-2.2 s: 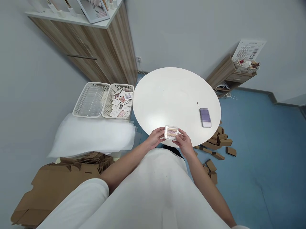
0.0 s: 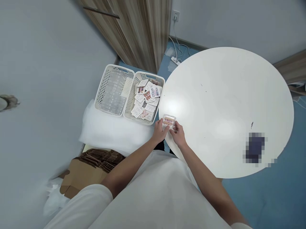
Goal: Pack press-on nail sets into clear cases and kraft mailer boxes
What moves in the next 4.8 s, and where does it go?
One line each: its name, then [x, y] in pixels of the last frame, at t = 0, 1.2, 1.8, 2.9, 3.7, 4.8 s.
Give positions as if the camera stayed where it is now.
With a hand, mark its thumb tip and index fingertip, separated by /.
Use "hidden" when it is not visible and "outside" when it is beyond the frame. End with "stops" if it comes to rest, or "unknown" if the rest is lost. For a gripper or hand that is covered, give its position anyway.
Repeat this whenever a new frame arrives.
clear plastic case of press-on nails: [169, 122] [167, 114] stops
left hand: [168, 127]/[163, 119] [167, 124]/[161, 115] [167, 128]/[161, 118] [153, 170]/[150, 161] [130, 162]/[127, 151] [127, 131]/[131, 133]
right hand: [171, 130]/[174, 121] [168, 124]/[174, 115] [170, 134]/[177, 123] [170, 167]/[169, 158] [138, 160]/[138, 148] [132, 144]/[125, 135]

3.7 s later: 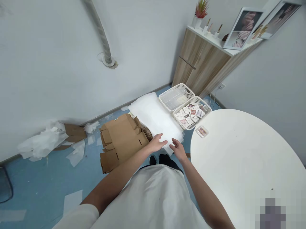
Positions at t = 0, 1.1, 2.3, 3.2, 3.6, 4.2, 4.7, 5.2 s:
white foam wrapping sheet: [156, 118] [155, 117] [166, 127] [204, 156] [218, 177] [219, 172] [226, 169] [223, 169]
left hand: [166, 141]/[163, 134] [166, 124]/[166, 127] [165, 129]/[161, 127] [189, 155]/[187, 144] [205, 167]/[209, 160] [210, 170]/[211, 161] [211, 176]/[214, 170] [212, 176]/[217, 171]
right hand: [171, 144]/[171, 138] [163, 134]/[162, 125] [172, 134]/[168, 128] [212, 181]/[218, 173] [229, 200]/[235, 193] [229, 195]/[235, 187] [229, 196]/[232, 188] [226, 193]/[229, 185]

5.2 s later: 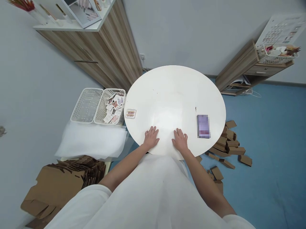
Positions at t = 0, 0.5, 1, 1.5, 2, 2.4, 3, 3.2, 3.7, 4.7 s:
clear plastic case of press-on nails: [131, 113] [131, 113] [131, 113] [130, 114] [131, 116] [147, 120] [165, 133] [166, 134] stops
left hand: [158, 139]/[160, 131] [158, 139]/[158, 131] [134, 125]/[128, 118] [130, 124]/[126, 115] [131, 124]/[129, 116] [142, 129]/[144, 122] [160, 140]/[163, 135] [162, 141]/[164, 136] [164, 141]/[165, 136] [157, 141]/[160, 141]
right hand: [174, 139]/[174, 132] [174, 139]/[174, 131] [145, 130]/[146, 123] [130, 124]/[135, 116] [131, 126]/[136, 118] [147, 131]/[150, 124] [170, 143]/[168, 137] [172, 143]/[169, 138] [173, 143]/[170, 137] [170, 148]/[172, 141]

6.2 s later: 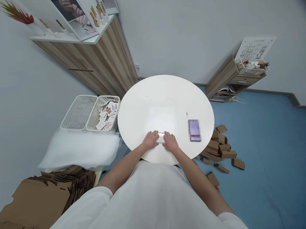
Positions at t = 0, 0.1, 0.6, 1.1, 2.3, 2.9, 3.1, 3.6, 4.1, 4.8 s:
clear plastic case of press-on nails: [161, 137] [161, 138] [161, 151] [160, 150] [161, 141] [161, 140] [161, 140] [161, 140] [161, 142] [161, 136]
white foam wrapping sheet: [161, 124] [161, 125] [160, 135] stops
left hand: [158, 144]/[159, 139] [158, 144]/[159, 140] [158, 155]/[158, 149] [158, 155]/[159, 149] [157, 141]/[158, 139] [150, 138]/[149, 140] [149, 139]/[148, 140] [158, 146]/[161, 137] [159, 145]/[160, 141] [150, 135]/[149, 138]
right hand: [164, 145]/[163, 138] [164, 145]/[163, 139] [164, 155]/[164, 150] [164, 154]/[165, 151] [166, 143]/[166, 139] [168, 138]/[167, 136] [171, 138]/[170, 134] [164, 146]/[162, 140] [164, 145]/[163, 142] [168, 134]/[168, 133]

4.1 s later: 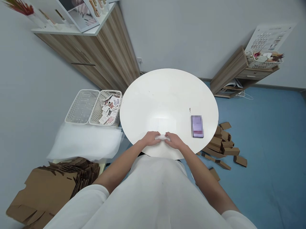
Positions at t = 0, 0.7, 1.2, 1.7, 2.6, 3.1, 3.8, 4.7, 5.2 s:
clear plastic case of press-on nails: [163, 137] [163, 131] [162, 130] [164, 131] [163, 137] [160, 135] [159, 137] [161, 136] [162, 136]
left hand: [161, 141]/[161, 137] [152, 130]/[150, 133] [152, 130]/[149, 124] [162, 141]/[165, 133] [163, 145]/[166, 136] [152, 140]/[146, 134] unknown
right hand: [166, 141]/[165, 138] [170, 129]/[170, 129] [173, 132]/[175, 126] [171, 133]/[176, 129] [168, 138]/[166, 135] [165, 141]/[164, 133] [163, 143]/[162, 135] [164, 139]/[163, 134] [163, 144]/[161, 133]

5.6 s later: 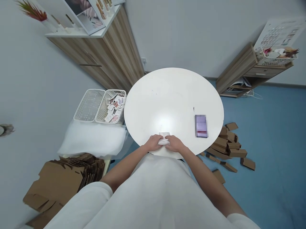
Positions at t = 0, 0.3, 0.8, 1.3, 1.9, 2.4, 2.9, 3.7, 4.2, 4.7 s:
clear plastic case of press-on nails: [164, 141] [163, 132] [163, 132] [162, 130] [136, 115] [131, 109] stops
white foam wrapping sheet: [164, 139] [163, 132] [163, 132] [162, 130] [136, 115] [131, 109] stops
left hand: [163, 146]/[164, 139] [161, 136]/[160, 134] [160, 134]/[158, 128] [157, 135]/[156, 130] [134, 122]/[133, 118] [130, 121]/[129, 113] [130, 119]/[128, 111] [131, 129]/[132, 123] [127, 145]/[128, 139] [83, 182]/[82, 176]
right hand: [167, 146]/[165, 140] [166, 135]/[167, 133] [167, 138]/[169, 131] [163, 139]/[165, 132] [136, 123]/[139, 118] [131, 118]/[135, 112] [130, 116]/[133, 110] [136, 127]/[140, 121] [138, 139]/[138, 135] [104, 162]/[102, 158]

